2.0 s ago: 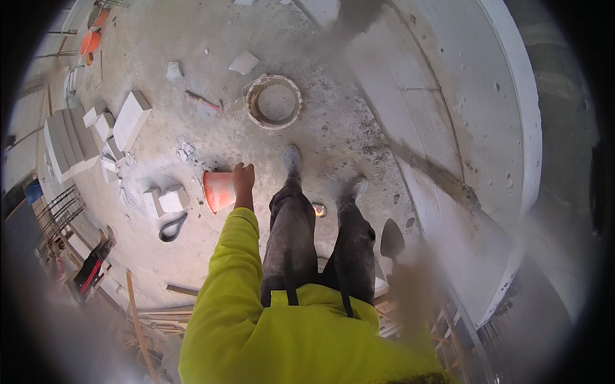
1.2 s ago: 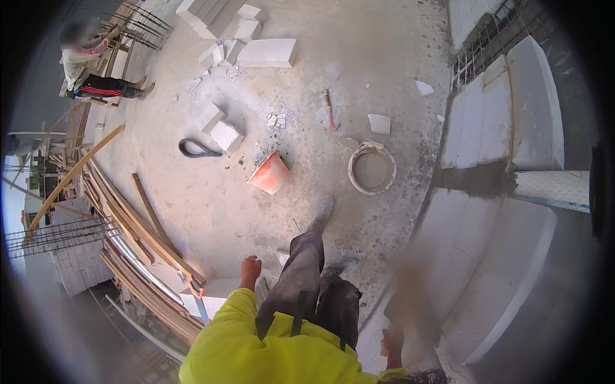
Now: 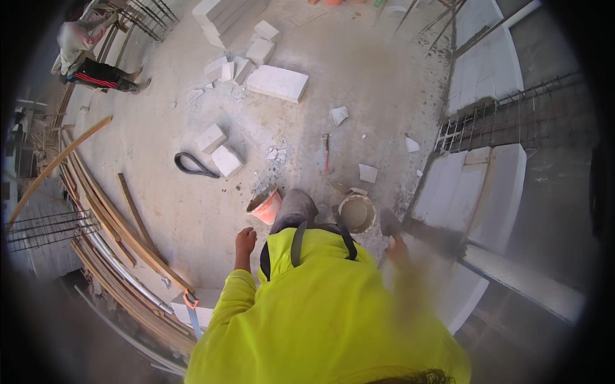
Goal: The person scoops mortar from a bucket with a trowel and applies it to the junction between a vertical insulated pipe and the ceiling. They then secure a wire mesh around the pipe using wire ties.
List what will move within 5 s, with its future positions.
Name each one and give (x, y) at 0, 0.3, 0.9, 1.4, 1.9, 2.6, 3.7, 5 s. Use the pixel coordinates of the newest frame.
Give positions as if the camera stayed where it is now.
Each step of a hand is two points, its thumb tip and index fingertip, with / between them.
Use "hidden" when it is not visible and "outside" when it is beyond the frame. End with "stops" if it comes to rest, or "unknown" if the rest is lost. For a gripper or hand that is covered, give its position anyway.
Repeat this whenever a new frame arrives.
metal trowel with pale handle: (390, 227) (388, 171) (384, 100) (399, 37) (407, 39) outside outside (235, 74)
dark bucket of wet mortar: hidden outside outside outside outside outside outside (389, 71)
left hand: (253, 233)/(252, 228) (247, 202)/(247, 200) (260, 53)/(259, 55) (298, 11)/(297, 15) outside outside outside (406, 64)/(400, 62)
right hand: (386, 249)/(394, 241) (386, 194)/(394, 189) (383, 114)/(389, 114) (400, 43)/(404, 46) (406, 39)/(411, 44) outside outside (233, 53)/(226, 59)

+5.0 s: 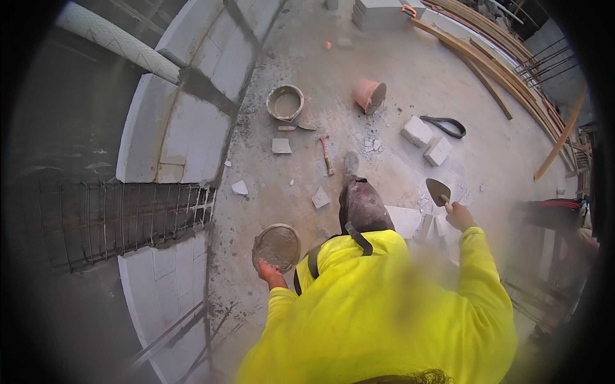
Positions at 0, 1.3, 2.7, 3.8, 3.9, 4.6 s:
metal trowel with pale handle: (440, 195) outside (297, 41) outside outside outside
dark bucket of wet mortar: (277, 248) (268, 48) (285, 42) stops
left hand: (258, 259)/(265, 262) (260, 45)/(265, 49) (320, 31)/(312, 42) (307, 25)/(305, 34) (307, 25)/(305, 33) (324, 36)/(324, 44)
right hand: (449, 217)/(453, 210) outside (303, 35)/(304, 36) outside outside outside

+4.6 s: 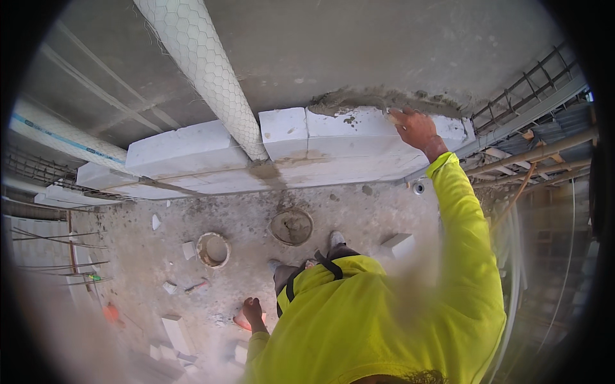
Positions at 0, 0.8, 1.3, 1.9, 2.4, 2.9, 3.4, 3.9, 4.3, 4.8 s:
metal trowel with pale handle: (375, 104) (397, 119) (323, 108) (394, 110) (325, 109) (325, 111) (309, 224) (297, 229) (298, 229) (320, 103)
left hand: (256, 300)/(251, 298) (256, 308)/(257, 309) (236, 305)/(238, 308) (244, 310)/(245, 311) (241, 315)/(239, 314) (252, 317)/(252, 316) (286, 301)/(279, 301) (296, 304)/(283, 301) (299, 301)/(285, 299) (289, 287)/(279, 286)
right hand: (399, 128)/(391, 112) (404, 134)/(402, 135) (302, 124)/(313, 123) (378, 135)/(385, 130) (332, 157)/(336, 129) (355, 139)/(342, 114) (327, 235)/(326, 226) (304, 235)/(307, 233) (314, 241)/(312, 237) (344, 127)/(338, 107)

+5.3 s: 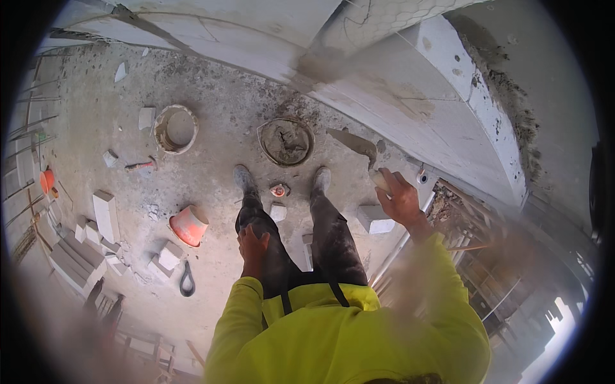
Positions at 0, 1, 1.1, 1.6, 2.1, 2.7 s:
metal trowel with pale handle: (360, 150) (297, 149) (305, 152) (513, 74) (369, 153) (302, 147)
right hand: (381, 190)/(382, 169) (307, 171)/(308, 162) (318, 181)/(317, 169) (519, 125)/(532, 99) (391, 194)/(389, 172) (318, 160)/(314, 150)

